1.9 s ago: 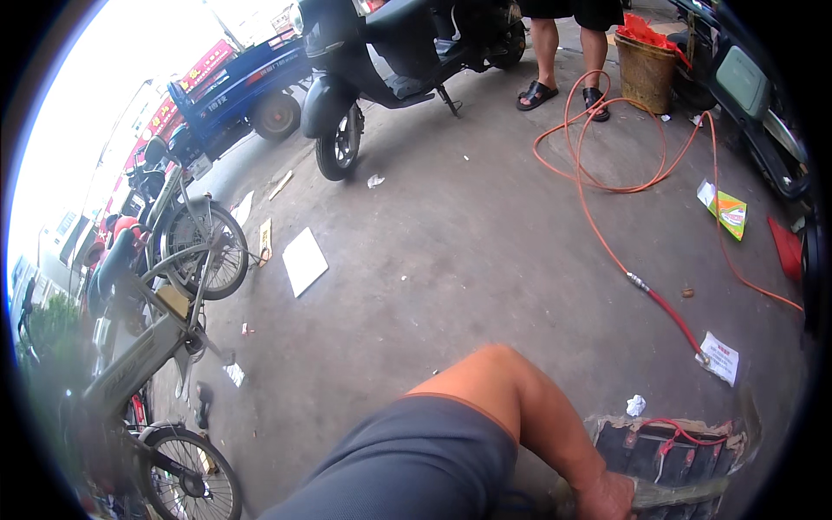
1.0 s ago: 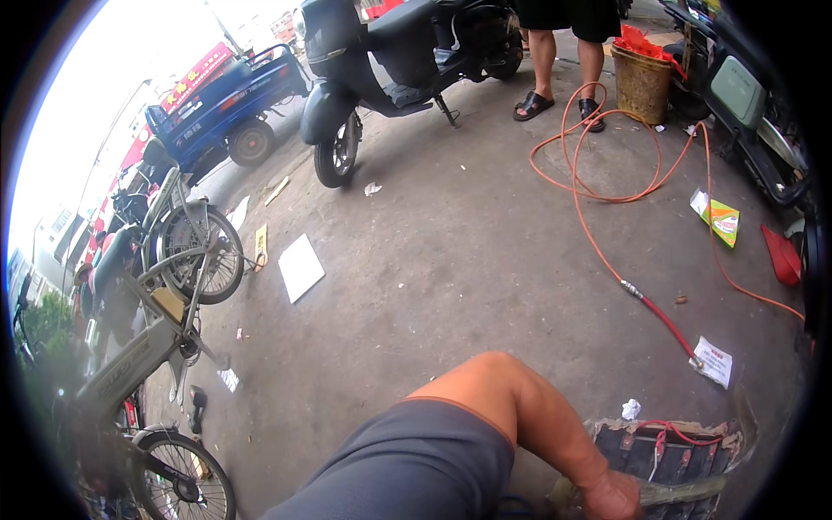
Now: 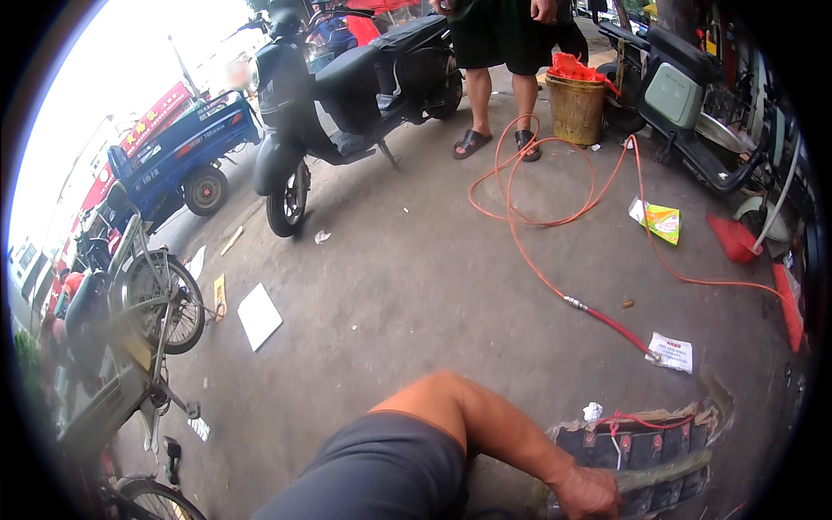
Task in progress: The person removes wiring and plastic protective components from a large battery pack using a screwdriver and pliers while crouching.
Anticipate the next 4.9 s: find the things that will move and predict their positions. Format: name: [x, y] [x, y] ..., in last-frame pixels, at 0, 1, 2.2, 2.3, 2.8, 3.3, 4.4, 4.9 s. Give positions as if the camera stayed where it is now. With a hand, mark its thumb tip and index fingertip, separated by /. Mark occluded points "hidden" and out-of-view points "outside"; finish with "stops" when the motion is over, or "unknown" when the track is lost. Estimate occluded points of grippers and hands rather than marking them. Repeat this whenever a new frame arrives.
taped battery pack in cardboard box: [633, 465] [633, 465] [619, 467] [617, 469] [614, 469] [649, 463] [638, 469] [638, 469]
red and black screwdriver: hidden [679, 349] [643, 406] [644, 416] [672, 254] [637, 314] [624, 325] [707, 388]
short white wire with red ends: [618, 451] [618, 451] [645, 439] [643, 445] [738, 269] [702, 342] hidden [719, 360]
long red wire: [643, 422] [643, 422] [668, 423] [665, 427] [712, 335] [717, 371] [675, 347] [691, 350]
left hand: outside/[596, 516] [650, 419]/[646, 411] [628, 421]/[626, 412] [627, 425]/[624, 418] [708, 306]/[702, 305] [714, 339]/[707, 335] [663, 297]/[660, 299] [716, 356]/[724, 343]
right hand: [570, 503]/[575, 497] [581, 516]/[590, 513] [720, 444]/[729, 441] [718, 453]/[717, 456] [714, 453]/[705, 462] [691, 477]/[687, 488] outside outside

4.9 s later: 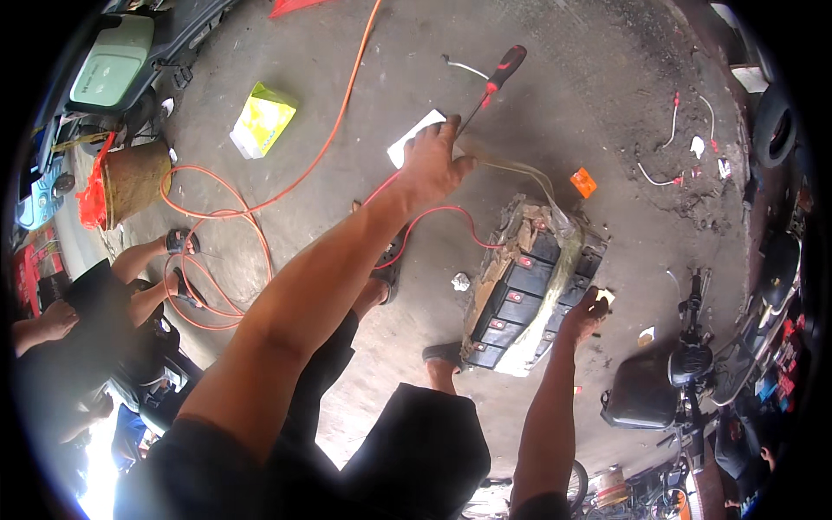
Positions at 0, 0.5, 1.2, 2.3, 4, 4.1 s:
long red wire: [439, 209] hidden hidden hidden [455, 252] [457, 254]
left hand: [465, 156]/[452, 119] [472, 217]/[471, 221] [555, 217]/[551, 219] [581, 230]/[594, 249] [477, 198]/[472, 188] [477, 199]/[471, 188]
right hand: [593, 289]/[603, 298] [566, 272]/[575, 283] [569, 239]/[581, 249] [573, 235]/[583, 249] [581, 264]/[589, 274] [582, 265]/[590, 276]

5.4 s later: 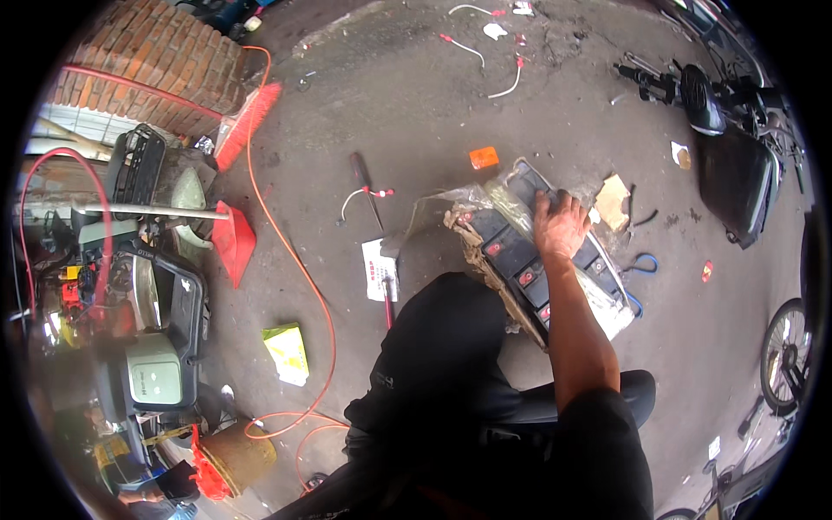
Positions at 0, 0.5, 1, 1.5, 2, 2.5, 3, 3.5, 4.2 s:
taped battery pack in cardboard box: [543, 253] [543, 253] [536, 259] [530, 261] [533, 273] [520, 271] [530, 272] [500, 302] [478, 324]
long red wire: [65, 153] [345, 105] [354, 60] [355, 84] stops
left hand: [52, 325]/[54, 310] [239, 129]/[240, 136] [399, 136]/[382, 108] [514, 159]/[491, 165] [504, 178]/[483, 182] [505, 169]/[488, 179] [509, 179]/[499, 181] [438, 220]/[439, 208] [463, 200]/[465, 222]
right hand: [542, 192]/[563, 192] [661, 257]/[663, 264] [624, 289]/[615, 287] [625, 296]/[620, 301] [620, 311]/[614, 316] [613, 308]/[608, 312] [618, 319]/[608, 315] [601, 361]/[582, 351] [583, 336]/[570, 337]

